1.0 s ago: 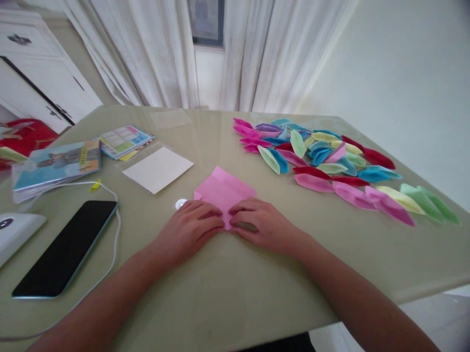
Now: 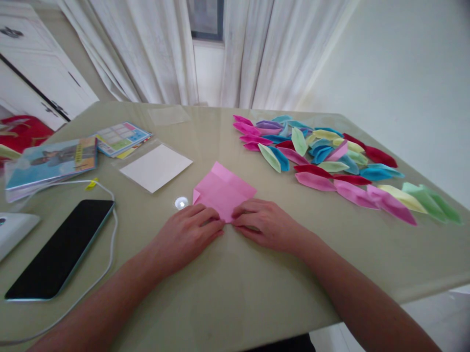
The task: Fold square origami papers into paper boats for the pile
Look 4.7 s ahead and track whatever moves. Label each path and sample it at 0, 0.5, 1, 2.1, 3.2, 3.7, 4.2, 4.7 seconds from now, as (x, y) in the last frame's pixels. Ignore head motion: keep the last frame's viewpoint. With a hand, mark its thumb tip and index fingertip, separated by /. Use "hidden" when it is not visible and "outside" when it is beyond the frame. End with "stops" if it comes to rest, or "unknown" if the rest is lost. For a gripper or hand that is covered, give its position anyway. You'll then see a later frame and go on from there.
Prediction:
pink square origami paper: (224, 191) (224, 191) (226, 191) (216, 197) (217, 199) (217, 199) (218, 199) (233, 206)
left hand: (219, 229)/(224, 226) (220, 235)/(224, 229) (219, 226)/(221, 222) (208, 229)/(235, 232) (204, 231)/(232, 234) (209, 231)/(237, 229) (211, 232)/(238, 231) (204, 227)/(222, 230)
right hand: (236, 227)/(232, 228) (235, 230)/(231, 229) (239, 230)/(234, 227) (238, 222)/(235, 226) (234, 218)/(239, 216) (235, 217)/(239, 215) (239, 218)/(242, 210) (257, 200)/(245, 194)

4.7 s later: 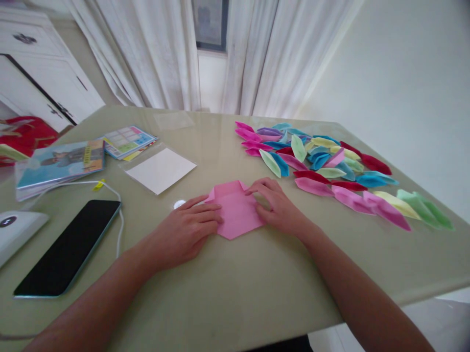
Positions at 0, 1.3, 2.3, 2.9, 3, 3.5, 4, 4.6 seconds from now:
pink square origami paper: (234, 209) (224, 196) stops
left hand: (207, 229)/(224, 232) (224, 230)/(222, 225) (222, 222)/(223, 221) (221, 223)/(219, 223) (220, 223)/(221, 224) (221, 231)/(219, 231) (221, 232)/(219, 232) (219, 235)/(219, 234)
right hand: (257, 204)/(246, 197) (232, 226)/(230, 222) (230, 227)/(228, 222) (236, 230)/(234, 226) (236, 230)/(233, 227) (236, 235)/(232, 233) stops

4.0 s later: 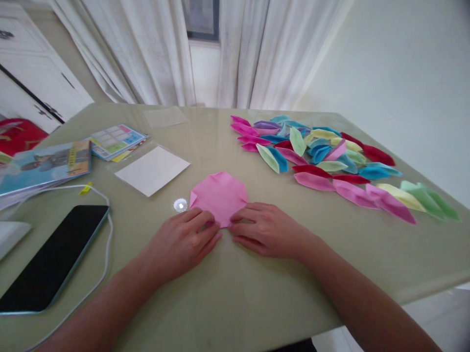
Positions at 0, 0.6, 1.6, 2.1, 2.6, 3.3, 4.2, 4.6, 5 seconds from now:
pink square origami paper: (220, 198) (220, 198) (223, 198) (222, 197) (224, 202) (228, 213) (228, 212) (231, 207) (226, 209)
left hand: (218, 234)/(216, 233) (216, 236)/(216, 235) (188, 209)/(203, 197) (200, 201)/(200, 201) (204, 201)/(204, 195) (208, 209)/(205, 209) (223, 220)/(218, 230) (214, 209)/(214, 189) (219, 215)/(215, 198)
right hand: (233, 239)/(229, 234) (233, 240)/(230, 234) (234, 235)/(234, 229) (238, 212)/(238, 216) (241, 200)/(240, 194) (238, 203)/(241, 201) (246, 197)/(246, 200) (247, 192)/(251, 201) (239, 204)/(242, 191)

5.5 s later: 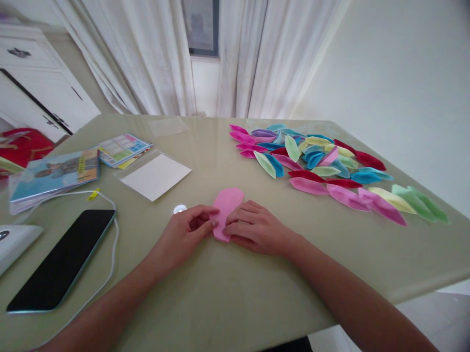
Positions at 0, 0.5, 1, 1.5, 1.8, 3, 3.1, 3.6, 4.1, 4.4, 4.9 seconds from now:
left hand: (219, 221)/(220, 213) (215, 225)/(221, 220) (217, 227)/(222, 220) (218, 232)/(222, 221) (218, 232)/(223, 220) (221, 230)/(221, 223) stops
right hand: (228, 235)/(227, 236) (230, 238)/(226, 237) (230, 236)/(226, 237) (227, 226)/(233, 225) (228, 224)/(233, 225) (227, 225)/(231, 224) (226, 225)/(231, 222) (228, 221)/(233, 217) (235, 216)/(239, 211) (231, 219)/(236, 214) (226, 224)/(233, 220)

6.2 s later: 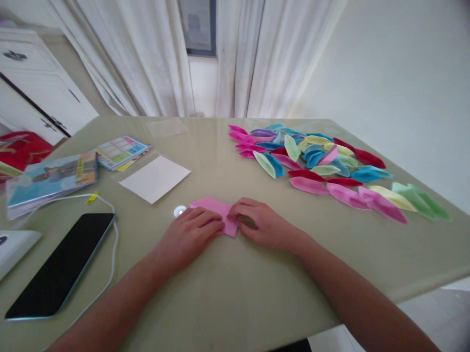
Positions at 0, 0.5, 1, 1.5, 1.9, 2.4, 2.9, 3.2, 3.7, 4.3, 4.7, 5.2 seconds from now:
left hand: (218, 230)/(224, 228) (220, 228)/(220, 229) (220, 229)/(218, 233) (218, 225)/(213, 230) (219, 224)/(212, 230) (218, 224)/(212, 230) (218, 224)/(212, 230) (216, 223)/(213, 225) (210, 223)/(214, 225) (196, 209)/(196, 202) (198, 212)/(195, 206) (198, 201)/(196, 193)
right hand: (240, 223)/(227, 221) (231, 234)/(226, 233) (235, 235)/(226, 233) (236, 238)/(223, 236) (235, 239)/(225, 237) (233, 245)/(224, 235) (231, 246)/(226, 237) (229, 245)/(224, 236) (230, 242)/(228, 239) (231, 230)/(234, 228) (232, 229)/(233, 227) (236, 208)/(236, 201)

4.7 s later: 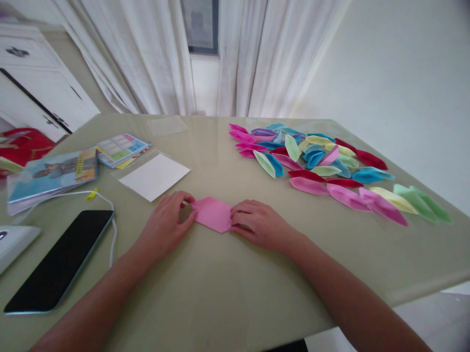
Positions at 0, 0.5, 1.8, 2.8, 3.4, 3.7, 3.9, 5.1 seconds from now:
pink square origami paper: (213, 213) (211, 210) (224, 207) (219, 198) (216, 205) (217, 204) (217, 205) (220, 202)
left hand: (196, 210)/(194, 205) (197, 199)/(194, 191) (213, 228)/(216, 211) (204, 211)/(194, 188) (204, 216)/(197, 203) (203, 212)/(197, 206) (202, 210)/(200, 199) (206, 211)/(202, 199)
right hand: (230, 228)/(231, 227) (235, 207)/(235, 200) (244, 193)/(246, 192) (239, 209)/(236, 208) (238, 223)/(231, 210) (236, 220)/(233, 209) (236, 213)/(233, 205) (230, 219)/(232, 224)

